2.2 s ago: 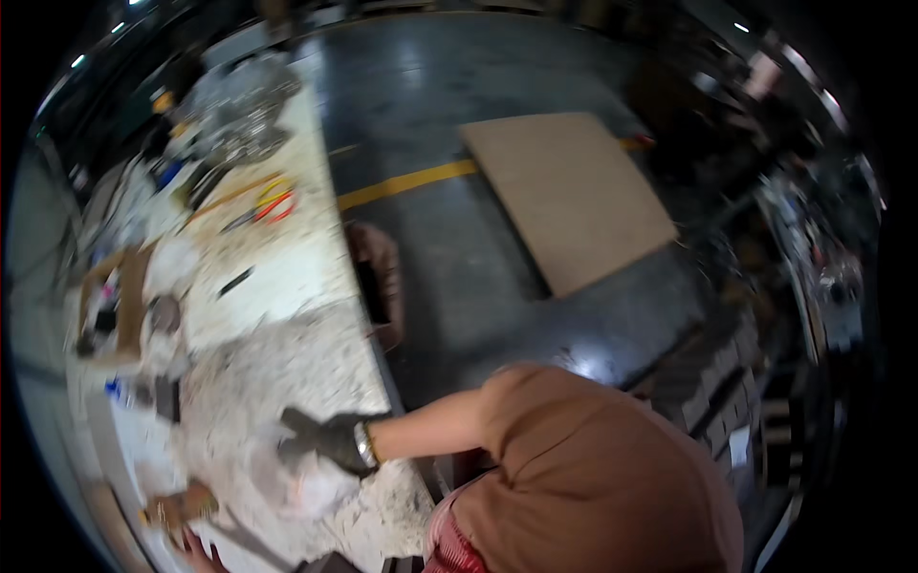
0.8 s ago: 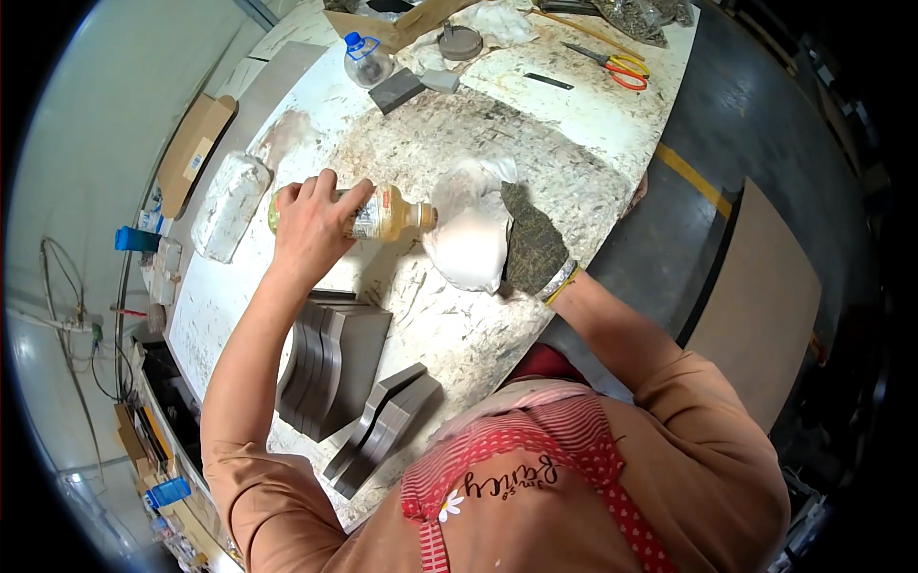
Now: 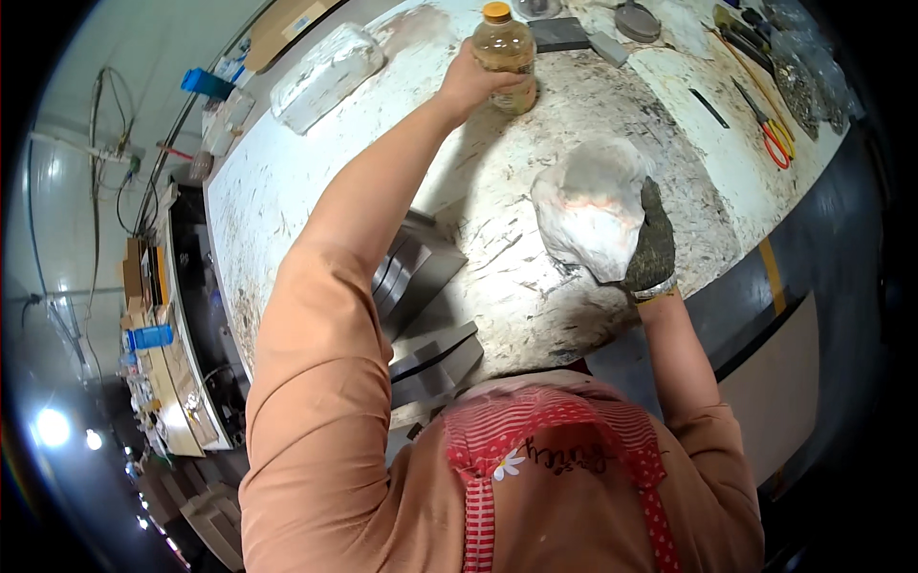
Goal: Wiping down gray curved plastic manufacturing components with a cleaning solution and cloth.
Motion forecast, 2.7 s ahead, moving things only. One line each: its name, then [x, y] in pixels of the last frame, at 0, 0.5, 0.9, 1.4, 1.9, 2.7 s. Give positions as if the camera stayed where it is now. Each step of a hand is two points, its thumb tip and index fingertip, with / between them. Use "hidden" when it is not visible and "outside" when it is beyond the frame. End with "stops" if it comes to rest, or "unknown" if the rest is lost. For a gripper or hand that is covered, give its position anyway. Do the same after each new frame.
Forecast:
white cleaning cloth: [591, 209] [600, 235] [425, 218] [389, 267] [350, 308] [345, 296]
plastic bottle with orange cap: [505, 60] [437, 92] stops
stack of gray curved plastic parts: [413, 272] [413, 272] [390, 273] [393, 270] [407, 259] [392, 266]
left hand: [521, 78]/[497, 41] [270, 246]/[252, 202] [398, 347]/[332, 279] [407, 329]/[338, 279] [410, 328]/[338, 274] [340, 302]/[345, 273]
right hand: [648, 183]/[600, 175] [664, 204]/[617, 185] [439, 206]/[437, 170] [411, 299]/[383, 259] [352, 317]/[346, 275] [373, 316]/[349, 269]

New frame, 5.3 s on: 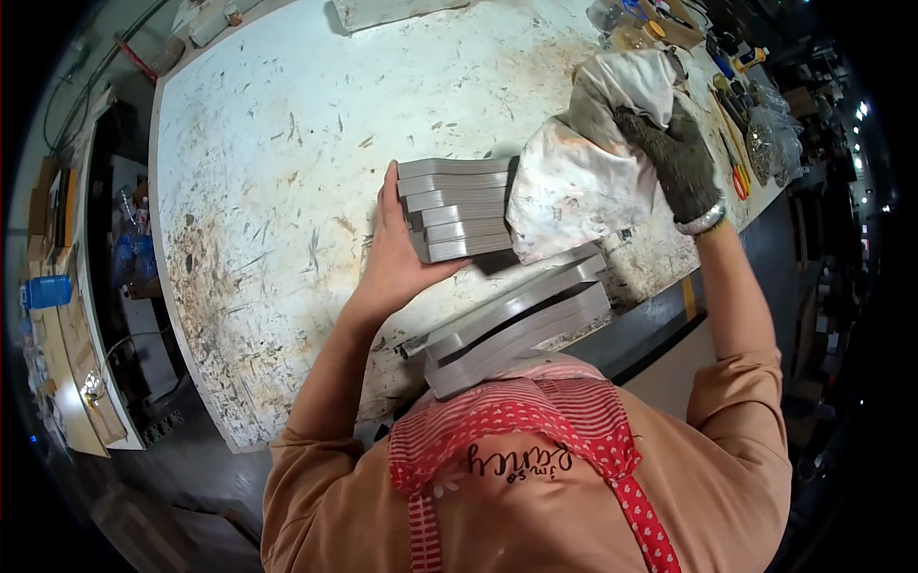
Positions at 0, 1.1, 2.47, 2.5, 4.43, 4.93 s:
white cleaning cloth: [588, 160] [389, 265] [405, 240] [383, 252] [541, 164] [581, 145]
stack of gray curved plastic parts: [473, 208] [516, 189] [518, 180] [520, 186] [466, 209] [486, 197]
left hand: [462, 266]/[382, 170] [461, 261]/[430, 186] [464, 265]/[435, 197] [462, 269]/[435, 202] [425, 278]/[363, 213] [431, 279]/[412, 263]
right hand: [606, 137]/[597, 114] [443, 274]/[425, 254] [438, 259]/[414, 247] [422, 261]/[399, 250] [533, 176]/[536, 131] [568, 129]/[551, 133]

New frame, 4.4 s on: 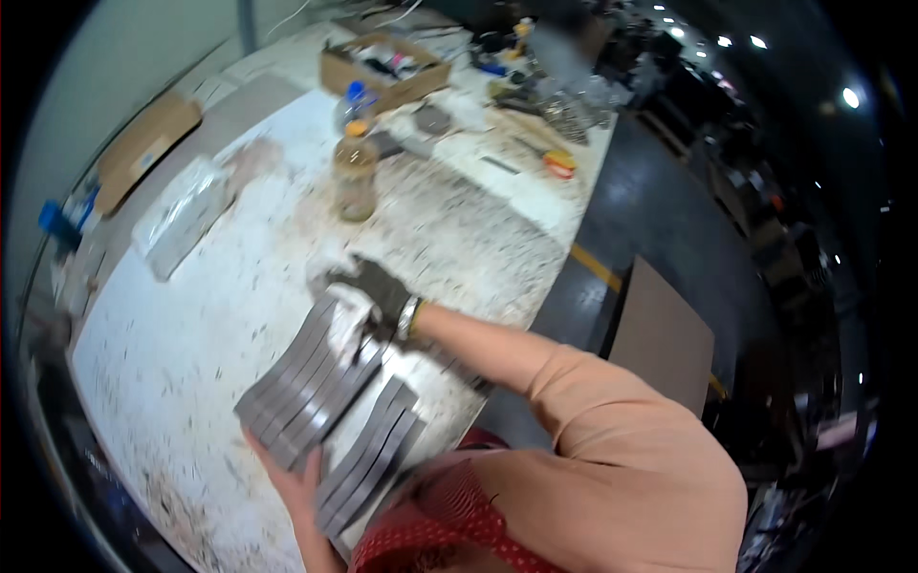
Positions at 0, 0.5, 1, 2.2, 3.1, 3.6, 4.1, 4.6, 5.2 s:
white cleaning cloth: [344, 308] [382, 256] [369, 262] [388, 294] [289, 441] [289, 428] [296, 412] [258, 480] [435, 336]
stack of gray curved plastic parts: [307, 384] [324, 359] [324, 351] [309, 364] [309, 348] [311, 350] [309, 347] [323, 350] [317, 386]
gray curved plastic part: hidden [334, 397] [338, 417] [339, 464] stops
left hand: [313, 450]/[242, 425] [318, 448]/[295, 445] [326, 462]/[304, 453] [320, 414]/[248, 385] [324, 411]/[264, 386] [328, 408]/[259, 382] [301, 413]/[262, 385] [290, 409]/[274, 382] [323, 468]/[246, 417]
right hand: [346, 321]/[322, 286] [363, 251]/[355, 262] [359, 275]/[338, 266] [382, 279]/[385, 255] [326, 437]/[292, 438] [319, 429]/[292, 432] [331, 414]/[297, 407] [305, 465]/[278, 466] [455, 314]/[443, 296]

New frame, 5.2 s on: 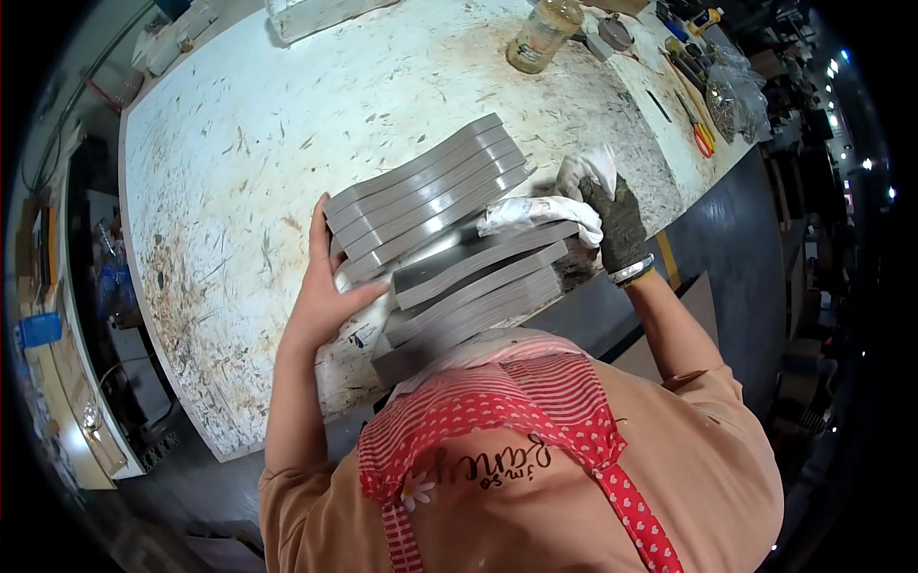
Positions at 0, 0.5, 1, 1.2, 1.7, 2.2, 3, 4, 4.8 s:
white cleaning cloth: [556, 209] [532, 196] [410, 190] [417, 203] [423, 146] [360, 231] [434, 154] [405, 164] [596, 202]
stack of gray curved plastic parts: [427, 193] [420, 201] [405, 208] [392, 209] [394, 229] [432, 186] [399, 208] [397, 215] [431, 197]
gray curved plastic part: [480, 261] [438, 243] [412, 254] [417, 256] [428, 261] hidden hidden hidden hidden
left hand: [385, 286]/[320, 199] [403, 293]/[322, 211] [403, 276]/[319, 201] [388, 281]/[327, 215] [386, 250]/[337, 192] [403, 277]/[319, 199] [406, 260]/[316, 188] [410, 263]/[321, 193] [354, 308]/[294, 210]
right hand: [586, 199]/[583, 176] [520, 169]/[512, 171] [457, 215]/[437, 187] [449, 222]/[447, 213] [447, 175]/[439, 146] [423, 281]/[397, 230] [453, 192]/[443, 161] [449, 201]/[405, 156] [598, 172]/[599, 157]

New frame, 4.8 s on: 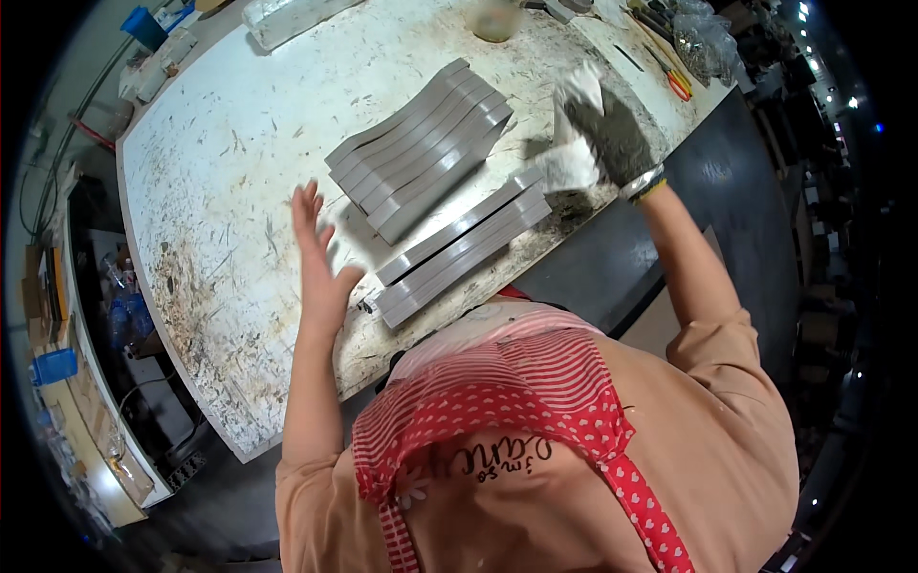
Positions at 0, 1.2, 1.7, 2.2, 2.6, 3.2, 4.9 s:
white cleaning cloth: [575, 136] [533, 167] [545, 170] [530, 168] [531, 172] [531, 173] [611, 168]
gray curved plastic part: [470, 262] [483, 242] [497, 242] [475, 239] [283, 304] [367, 111] [387, 102]
gray curved plastic part: [465, 251] [477, 230] [493, 231] [471, 211] [475, 201] [474, 203] [518, 198]
gray curved plastic part: [459, 229] [467, 220] [484, 221] [458, 180] stops
left hand: [363, 268]/[295, 185] [422, 300]/[402, 273] [430, 293]/[402, 263] [407, 302]/[383, 273] [149, 356]/[129, 331] [305, 164]/[297, 149] [477, 261]/[468, 222]
right hand: [570, 106]/[569, 96] [532, 168]/[531, 140] [545, 165]/[545, 136] [525, 171]/[526, 136] [533, 164]/[525, 144] [536, 164]/[527, 140] [594, 165]/[599, 140]

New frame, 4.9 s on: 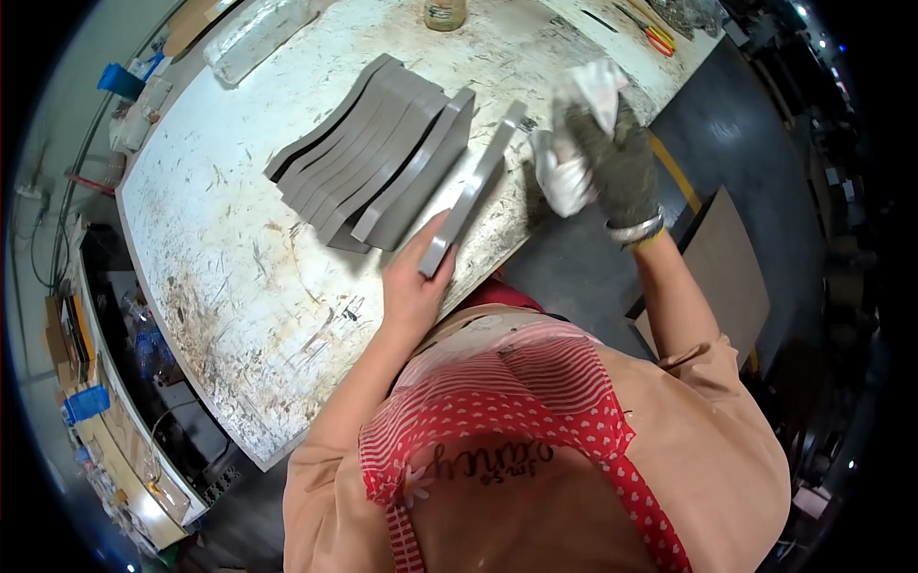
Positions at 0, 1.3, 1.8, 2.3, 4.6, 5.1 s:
white cleaning cloth: [577, 140] [473, 176] [584, 134] outside outside [506, 49]
plastic bottle with orange cap: [445, 13] [445, 13] [445, 13] [445, 13] outside outside
left hand: [451, 256]/[437, 218] [455, 248]/[443, 213] [457, 243]/[451, 206] [441, 270]/[422, 238] [432, 6]/outside outside
right hand: [557, 140]/[559, 112] [481, 221]/[457, 182] [610, 82]/[593, 64] outside outside [530, 18]/[490, 23]

